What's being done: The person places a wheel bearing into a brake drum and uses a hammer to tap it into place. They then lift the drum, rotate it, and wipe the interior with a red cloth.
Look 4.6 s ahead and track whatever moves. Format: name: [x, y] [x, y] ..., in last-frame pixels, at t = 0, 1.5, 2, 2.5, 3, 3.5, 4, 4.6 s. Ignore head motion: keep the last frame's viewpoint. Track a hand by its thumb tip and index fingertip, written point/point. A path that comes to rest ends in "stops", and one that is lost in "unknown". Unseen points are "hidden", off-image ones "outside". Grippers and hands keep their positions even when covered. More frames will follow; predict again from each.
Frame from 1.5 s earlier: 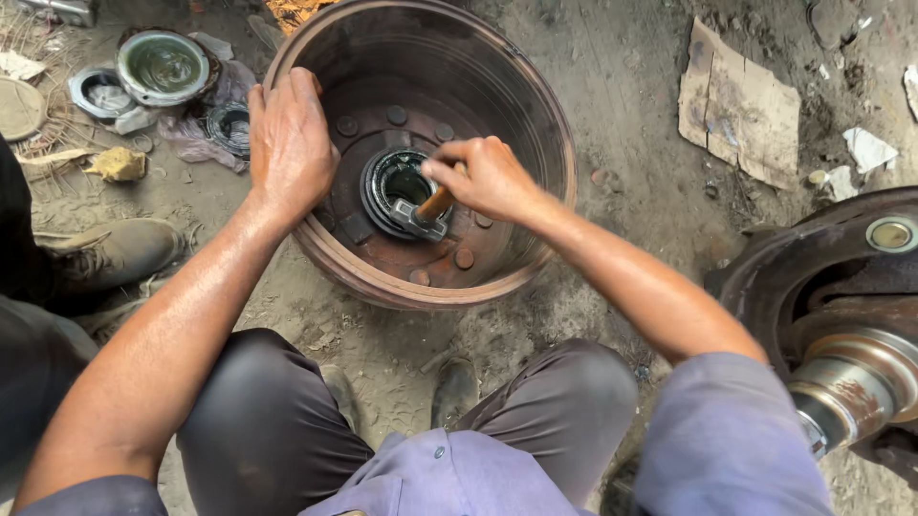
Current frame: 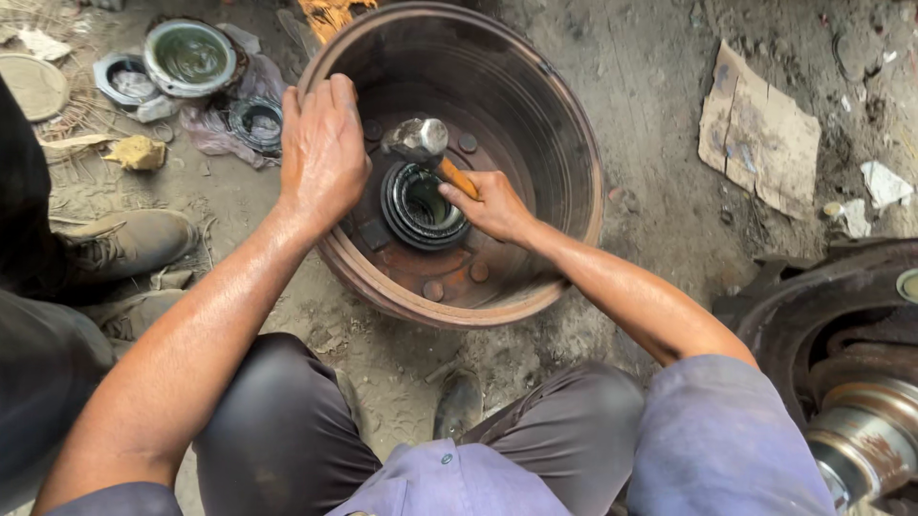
hammer with wooden handle: [443, 168] [499, 149] [560, 111] [548, 109] [498, 147] [479, 215] [472, 217] [446, 218]
right hand: [443, 188]/[456, 199] [488, 178]/[493, 209] [536, 149]/[528, 180] [531, 147]/[523, 176] [493, 171]/[504, 192] [495, 230]/[494, 228] [489, 222]/[491, 217] [471, 224]/[466, 217]

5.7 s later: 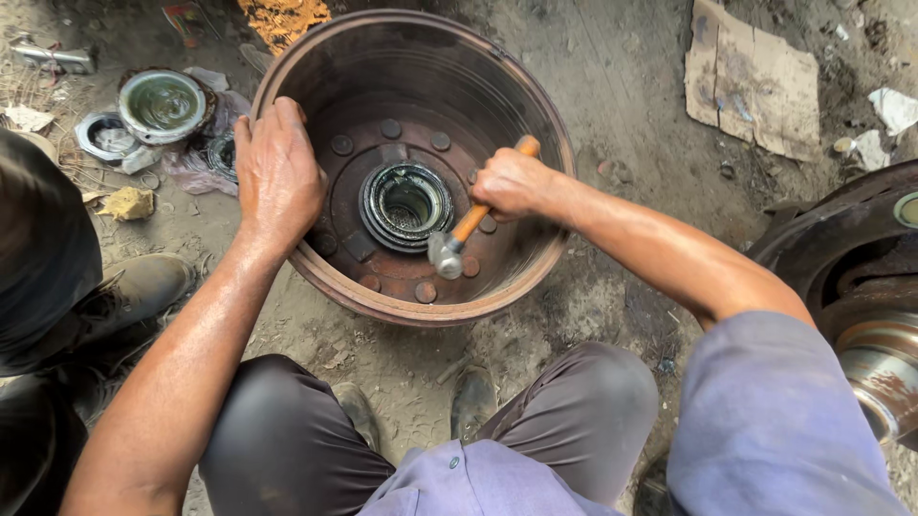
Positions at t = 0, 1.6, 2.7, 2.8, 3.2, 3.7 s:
hammer with wooden handle: [468, 225] [638, 442] outside stops
right hand: [498, 208]/[495, 199] [616, 472]/[616, 469] outside outside outside outside

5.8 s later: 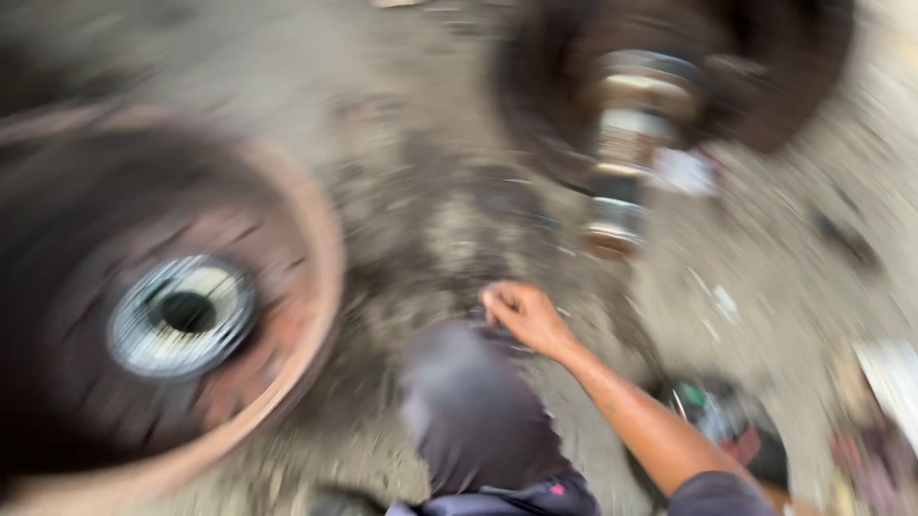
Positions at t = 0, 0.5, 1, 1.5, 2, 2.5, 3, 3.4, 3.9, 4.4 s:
rusty brake drum: [151, 308] [157, 317] [216, 336] [209, 343] [190, 349] [201, 340] [229, 341] [270, 345] [282, 339] [273, 344]
right hand: [489, 297]/[490, 309] [217, 118]/[236, 66] [249, 153]/[297, 98] [292, 225]/[335, 182] [295, 234]/[336, 192] [297, 259]/[369, 252] [330, 250]/[385, 261] [367, 320]/[444, 287] [121, 413]/[184, 404] [80, 393]/[199, 381]

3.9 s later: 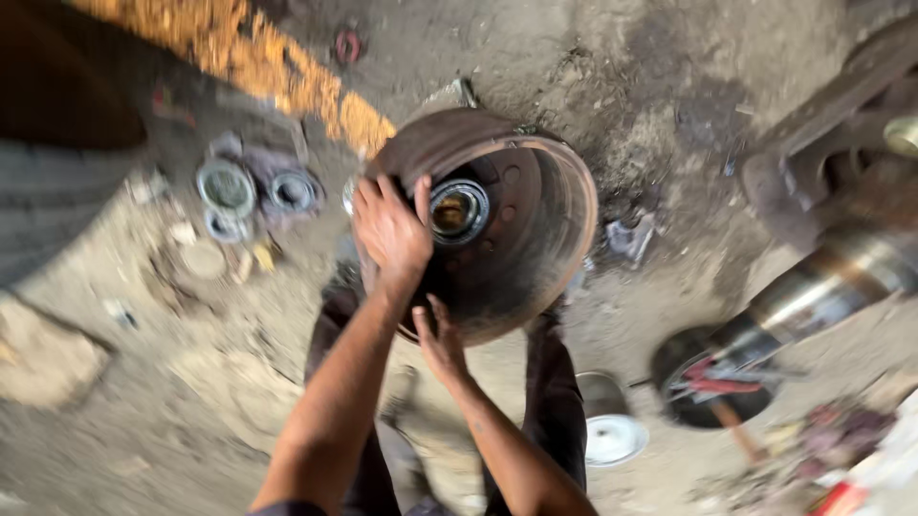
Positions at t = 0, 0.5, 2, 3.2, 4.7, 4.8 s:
rusty brake drum: [473, 225] [470, 226] [441, 210] [542, 251] [536, 228] [539, 223]
left hand: [426, 175]/[388, 181] [417, 181]/[384, 169] [377, 125]/[405, 133] [534, 195]/[515, 179] [462, 199]/[458, 204] [457, 212]/[454, 237]
right hand: [414, 301]/[430, 283] [400, 289]/[443, 285] [336, 263]/[353, 262] [514, 331]/[555, 358] [657, 356]/[651, 368] [661, 354]/[656, 352]

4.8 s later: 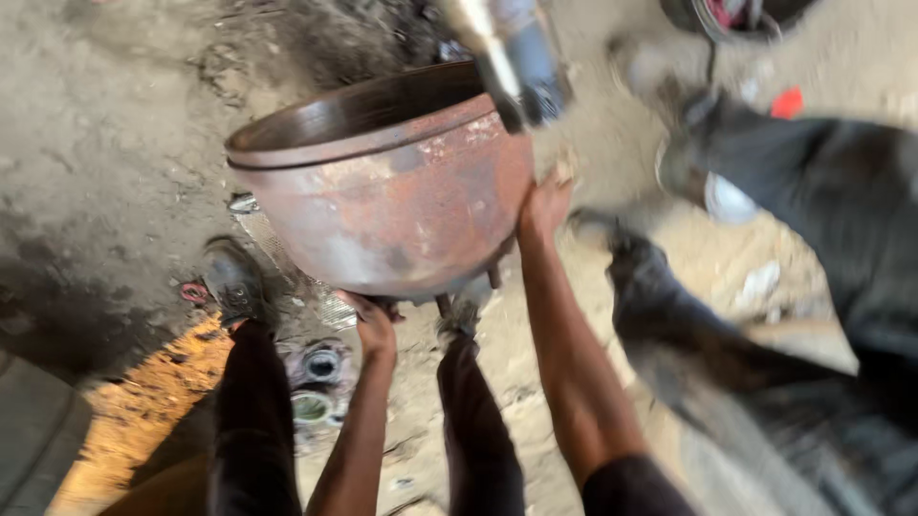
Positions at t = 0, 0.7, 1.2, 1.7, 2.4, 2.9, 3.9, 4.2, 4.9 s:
rusty brake drum: [384, 179] [422, 180] [421, 174] [431, 172] [412, 176] [427, 160] [409, 160] [384, 162] [420, 171]
shiny perforated metal sheet: [280, 258] [280, 258] [280, 258] [280, 258] [280, 258] [190, 267] hidden hidden hidden
left hand: [334, 279]/[377, 272] [436, 287]/[474, 288] [431, 272]/[466, 267] [420, 271]/[454, 276] [326, 268]/[327, 267] [269, 209]/[226, 204] unknown
right hand: [572, 113]/[584, 100] [573, 119]/[572, 102] [566, 142]/[564, 121] [553, 193]/[550, 169] [461, 162]/[529, 140] [509, 188]/[551, 157] [498, 183]/[527, 154] [481, 192]/[521, 159] [480, 190]/[521, 173]

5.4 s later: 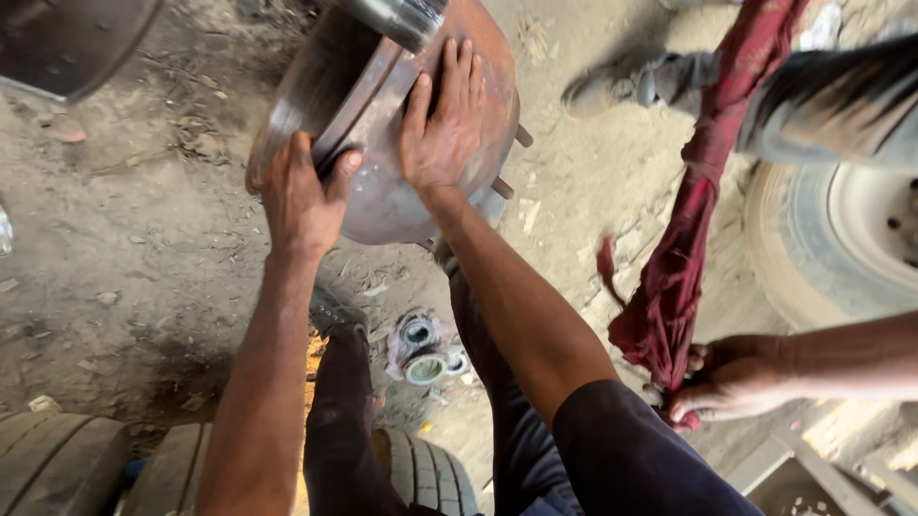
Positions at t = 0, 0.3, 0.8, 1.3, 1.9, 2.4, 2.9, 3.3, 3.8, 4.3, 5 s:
rusty brake drum: [387, 122] [387, 116] [392, 120] [408, 136] [411, 171] [382, 186] [404, 176] [445, 148] [479, 129] [452, 144] [447, 150]
red cloth: [691, 222] [691, 222] [691, 222] [691, 222] [691, 222] [691, 222] [691, 222] [691, 222] [691, 222] [691, 222] [430, 75]
left hand: [362, 155]/[313, 147] [373, 140]/[324, 137] [361, 137]/[331, 158] [331, 78]/[340, 132] [354, 206]/[352, 220] [273, 180]/[270, 198] [322, 178]/[320, 200] [425, 183]/[418, 189] [516, 166]/[492, 162] [493, 304]/[469, 273] [433, 165]/[389, 114]
right hand: [424, 69]/[454, 29] [426, 39]/[442, 0] [415, 44]/[426, 14] [509, 38]/[518, 54] [518, 187]/[506, 194] [414, 291]/[404, 285] [471, 257]/[460, 269] [599, 106]/[587, 118] [457, 157]/[451, 167] [393, 244]/[382, 222] [373, 246]/[349, 234]

